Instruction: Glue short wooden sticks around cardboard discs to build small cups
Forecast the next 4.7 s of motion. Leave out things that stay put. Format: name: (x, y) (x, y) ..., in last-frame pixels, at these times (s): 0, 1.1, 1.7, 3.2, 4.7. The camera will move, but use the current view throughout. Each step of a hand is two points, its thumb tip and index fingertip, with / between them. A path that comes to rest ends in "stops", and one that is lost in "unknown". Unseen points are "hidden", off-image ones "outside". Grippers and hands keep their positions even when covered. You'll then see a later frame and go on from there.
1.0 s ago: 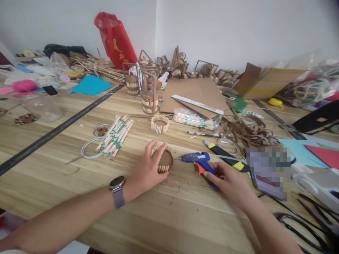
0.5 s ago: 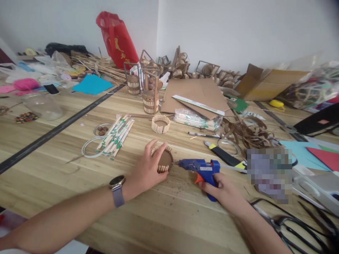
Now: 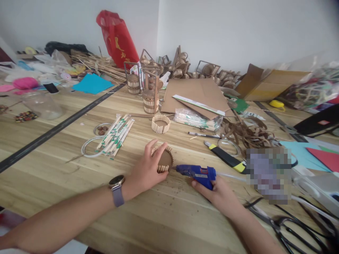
blue hot glue gun: (200, 175) (195, 179) (195, 178) (210, 170) (210, 170)
short wooden stick: (193, 138) (193, 138) (193, 138) (193, 138) (181, 150)
right hand: (192, 180)/(188, 179) (188, 182)/(184, 177) (188, 182)/(184, 177) (202, 145)/(199, 146) (185, 151)/(182, 152)

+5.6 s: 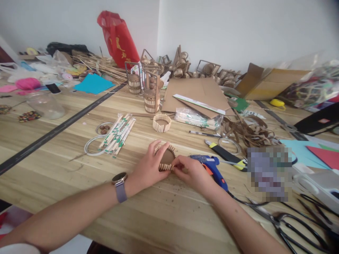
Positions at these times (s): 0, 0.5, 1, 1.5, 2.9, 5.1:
left hand: (166, 168)/(169, 143) (166, 167)/(169, 143) (165, 167)/(169, 143) (165, 167)/(170, 143) (165, 168)/(170, 143) (133, 127)/(137, 131)
right hand: (175, 169)/(173, 170) (174, 168)/(172, 169) (174, 168)/(171, 169) (175, 169)/(167, 164) (175, 173)/(170, 163) (180, 175)/(175, 177)

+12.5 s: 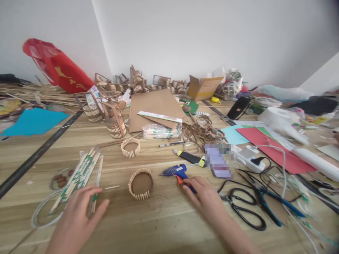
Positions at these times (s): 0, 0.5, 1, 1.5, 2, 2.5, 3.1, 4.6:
cardboard disc cup with stick wall: (141, 184) (140, 174) (139, 173) (139, 173) (140, 171) (152, 143) stops
clear and green chopstick wrapper: (97, 183) (97, 183) (97, 183) (97, 183) (97, 183) (97, 183) (97, 183) (122, 180)
left hand: (105, 199)/(101, 192) (138, 185)/(136, 169) (109, 197)/(120, 190) (113, 209)/(124, 201) (108, 216)/(121, 207) (115, 218)/(128, 202) (108, 209)/(119, 204) (110, 202)/(113, 202)
right hand: (186, 185)/(183, 186) (198, 179)/(194, 179) (192, 153)/(190, 155) (151, 156)/(148, 159) (142, 180)/(144, 184) (150, 149)/(150, 150) (176, 169)/(178, 169) (172, 180)/(174, 181)

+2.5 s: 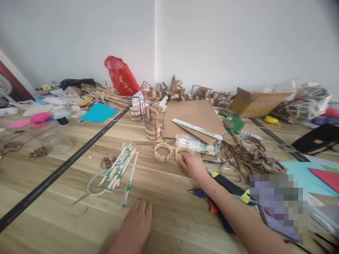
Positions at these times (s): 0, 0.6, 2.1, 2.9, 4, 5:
blue hot glue gun: (212, 203) (212, 203) (204, 197) (202, 199) stops
clear and green chopstick wrapper: (130, 179) (130, 179) (152, 182) (213, 223) hidden hidden
left hand: (138, 217)/(150, 206) (135, 204)/(143, 204) (138, 199)/(140, 200) (198, 253)/outside (164, 196)/(167, 206) (167, 191)/(163, 196)
right hand: (181, 159)/(180, 160) (210, 193)/(211, 194) (203, 204)/(203, 206) (228, 192)/(216, 198) unknown

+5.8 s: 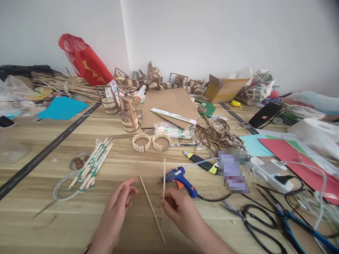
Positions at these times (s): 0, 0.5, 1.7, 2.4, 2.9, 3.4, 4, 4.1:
wooden chopstick: (164, 185) (172, 181) (154, 177) (155, 180) (154, 177) (152, 169) (139, 162) (140, 162)
blue-handled pliers: (286, 219) (286, 219) (288, 222) (288, 220) outside (247, 202) (184, 172) (188, 168)
left hand: (132, 182)/(134, 181) (171, 202)/(174, 216) (159, 194)/(158, 199) (160, 194)/(160, 201) (158, 192)/(159, 200) (159, 186)/(156, 197) (147, 176)/(146, 184) (149, 177)/(148, 186)
right hand: (161, 201)/(163, 208) (166, 192)/(166, 194) (291, 233)/(287, 226) (289, 232)/(285, 211) (335, 246)/(324, 236) unknown

